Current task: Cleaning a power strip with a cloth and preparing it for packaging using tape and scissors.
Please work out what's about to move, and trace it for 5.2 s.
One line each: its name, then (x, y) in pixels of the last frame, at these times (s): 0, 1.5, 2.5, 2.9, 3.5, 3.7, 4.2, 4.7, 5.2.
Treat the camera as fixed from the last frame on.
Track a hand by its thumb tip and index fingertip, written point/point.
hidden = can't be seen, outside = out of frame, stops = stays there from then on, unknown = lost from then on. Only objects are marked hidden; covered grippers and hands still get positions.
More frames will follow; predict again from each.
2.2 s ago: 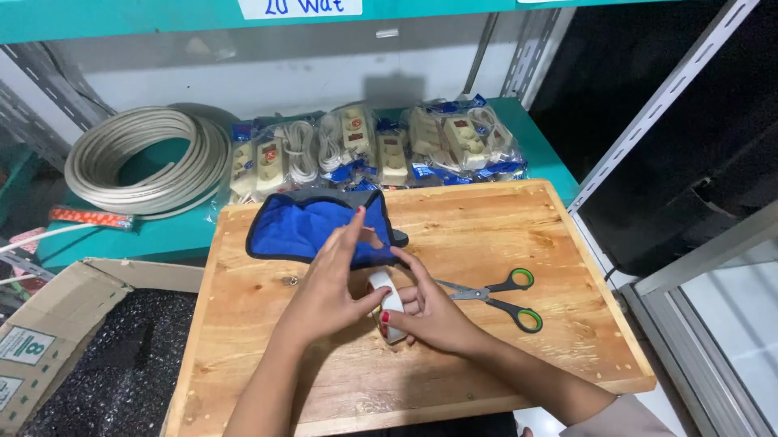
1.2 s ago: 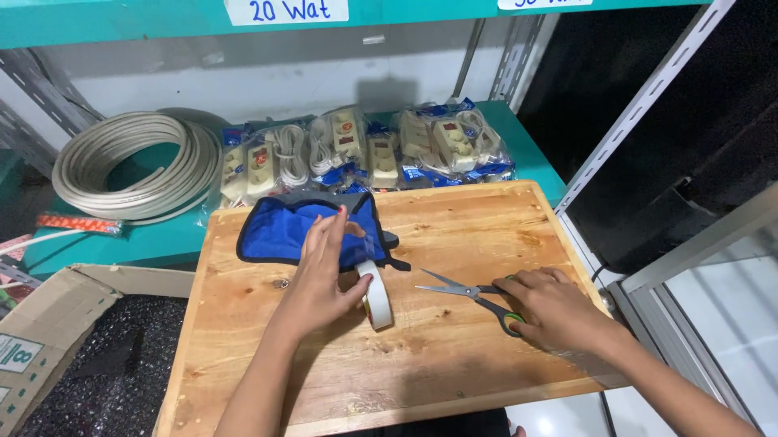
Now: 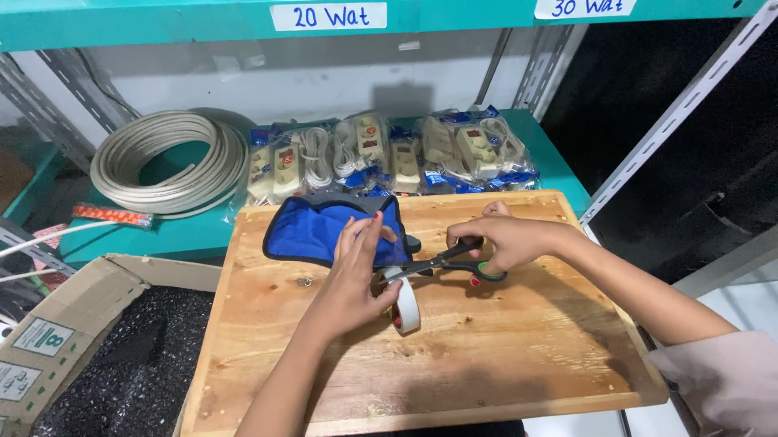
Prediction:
roll of clear tape: (402, 302) (415, 303) (431, 324) (427, 324) (427, 324) (427, 324) hidden hidden hidden
black and green scissors: (435, 262) (470, 282) (469, 293) stops
strip of clear tape: (390, 252) (406, 244) (450, 258) (443, 262) (472, 234) (466, 186) (440, 69) (433, 43) (430, 35)
left hand: (395, 286)/(381, 210) (426, 296)/(406, 212) (446, 318)/(450, 249) (442, 285)/(434, 242) (465, 244)/(467, 232) (452, 199)/(457, 192) (429, 93)/(431, 82) (429, 70)/(421, 72) (421, 66)/(409, 86)
right hand: (477, 283)/(456, 251) (508, 302)/(484, 271) (452, 277)/(458, 277) (454, 263)/(458, 265) (481, 220)/(483, 223) (478, 175)/(481, 175) (449, 45)/(449, 47) (438, 18)/(442, 19) (438, 7)/(443, 13)

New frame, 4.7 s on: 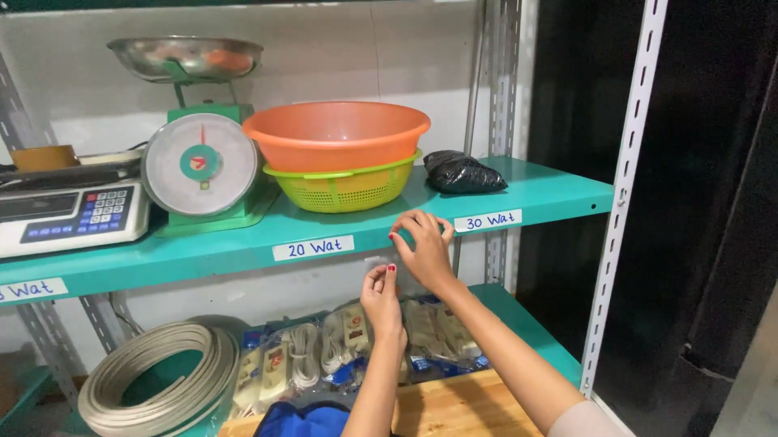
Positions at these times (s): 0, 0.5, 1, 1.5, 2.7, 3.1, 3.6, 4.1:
left hand: (394, 267)/(388, 269) (388, 264)/(380, 279) (386, 265)/(378, 282) (387, 265)/(379, 282) outside outside outside outside
right hand: (392, 236)/(394, 236) (391, 230)/(394, 233) (391, 230)/(394, 233) (385, 237)/(406, 199) outside outside outside outside

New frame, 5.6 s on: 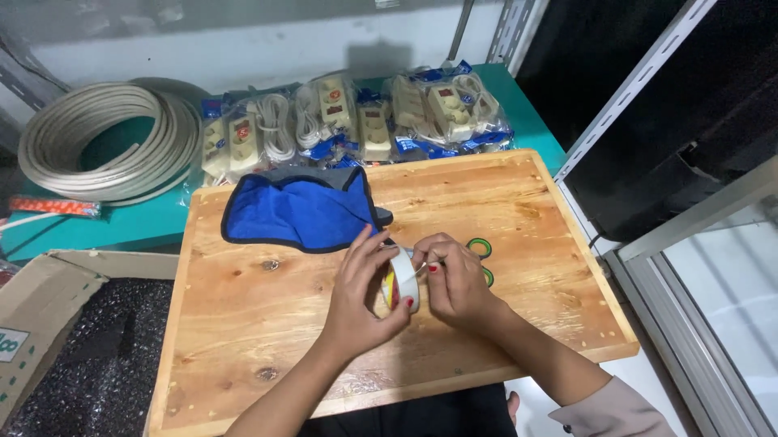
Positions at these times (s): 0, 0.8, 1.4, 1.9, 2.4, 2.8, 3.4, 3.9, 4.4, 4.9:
roll of clear tape: (399, 282) (399, 284) (402, 282) (399, 275) (394, 278) (373, 268) (381, 276) (380, 278) (384, 288) (396, 294)
black and green scissors: (478, 256) (478, 256) (478, 256) (478, 256) (478, 256) (478, 256) (478, 256) (478, 256) (478, 256) (437, 256)
left hand: (410, 301)/(399, 251) (408, 286)/(407, 247) (420, 302)/(389, 265) (423, 300)/(381, 261) (407, 299)/(393, 247) (392, 297)/(412, 269) (392, 306)/(424, 267) (388, 302)/(406, 256) (400, 315)/(406, 256) (417, 324)/(399, 246)
right hand: (432, 263)/(427, 270) (418, 265)/(410, 232) (408, 273)/(408, 252) (405, 276)/(404, 263) (409, 275)/(413, 274) (427, 280)/(434, 298) (425, 270)/(426, 287) (423, 266)/(414, 257) (426, 236)/(420, 216) (479, 278)/(471, 253)

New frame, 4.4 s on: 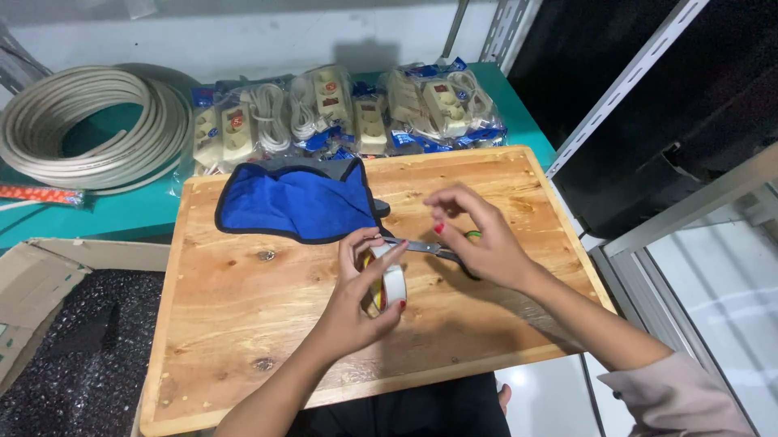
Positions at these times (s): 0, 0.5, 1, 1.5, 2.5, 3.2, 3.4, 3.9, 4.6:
roll of clear tape: (387, 278) (398, 283) (402, 290) (371, 306) (384, 306) stops
black and green scissors: (434, 249) (437, 248) (440, 247) (440, 247) (440, 247) (452, 244) (474, 240) (457, 264) (421, 273)
left hand: (401, 305)/(409, 246) (419, 314)/(401, 236) (416, 311)/(396, 234) (353, 277)/(373, 252) (405, 309)/(401, 252) (395, 301)/(396, 246) (395, 303)/(396, 246) (398, 306)/(401, 249) (398, 306)/(401, 253)
right hand: (429, 226)/(423, 206) (476, 270)/(469, 245) (446, 311)/(432, 284) (372, 346)/(380, 339) (436, 287)/(425, 264) (493, 263)/(482, 240) (502, 280)/(488, 244) (496, 297)/(474, 254) (460, 297)/(438, 265)

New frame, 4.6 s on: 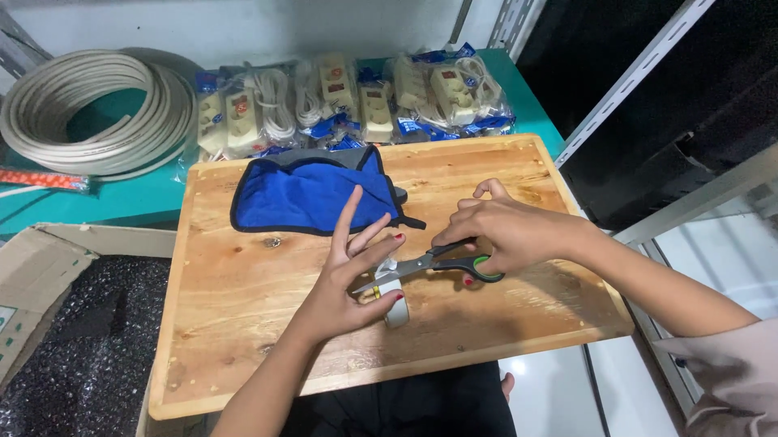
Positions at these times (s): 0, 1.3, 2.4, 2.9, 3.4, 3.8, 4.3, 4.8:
roll of clear tape: (390, 294) (389, 292) (431, 297) (444, 290) (451, 293) stops
black and green scissors: (428, 261) (460, 234) (495, 265) stops
strip of clear tape: (391, 249) (389, 235) (445, 244) (476, 215) (499, 230) (497, 218) (485, 97) outside
left hand: (404, 295)/(408, 241) (406, 296)/(398, 225) (438, 284)/(456, 249) (466, 275)/(467, 207) (513, 249)/(495, 223) (488, 229)/(489, 211) (474, 125)/(468, 104) (443, 12)/outside
right hand: (466, 286)/(444, 254) (488, 265)/(477, 223) (447, 252)/(437, 237) (489, 214)/(488, 211) (507, 225)/(520, 210) (512, 206)/(529, 190) (505, 67)/(511, 59) outside

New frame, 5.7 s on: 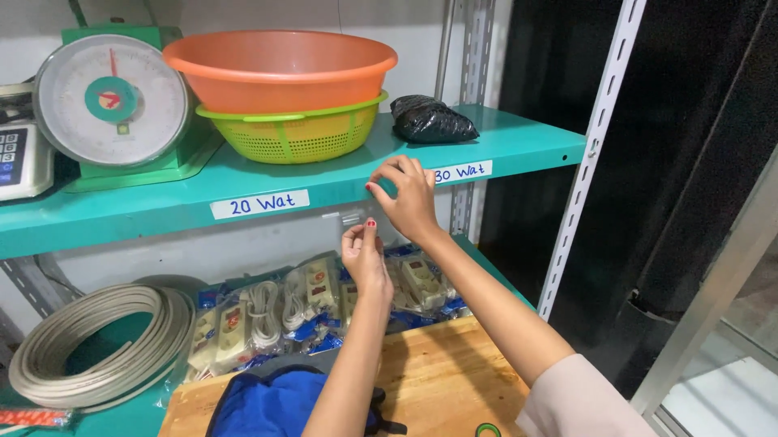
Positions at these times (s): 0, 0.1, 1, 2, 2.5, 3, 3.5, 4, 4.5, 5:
left hand: (374, 222)/(363, 230) (374, 221)/(363, 229) (375, 222)/(365, 232) (353, 257)/(352, 259) (395, 432)/(368, 359) outside outside outside stops
right hand: (368, 186)/(374, 186) (368, 186)/(373, 186) (361, 195)/(378, 159) (394, 146)/(388, 165) (409, 391)/(398, 371) outside outside outside stops

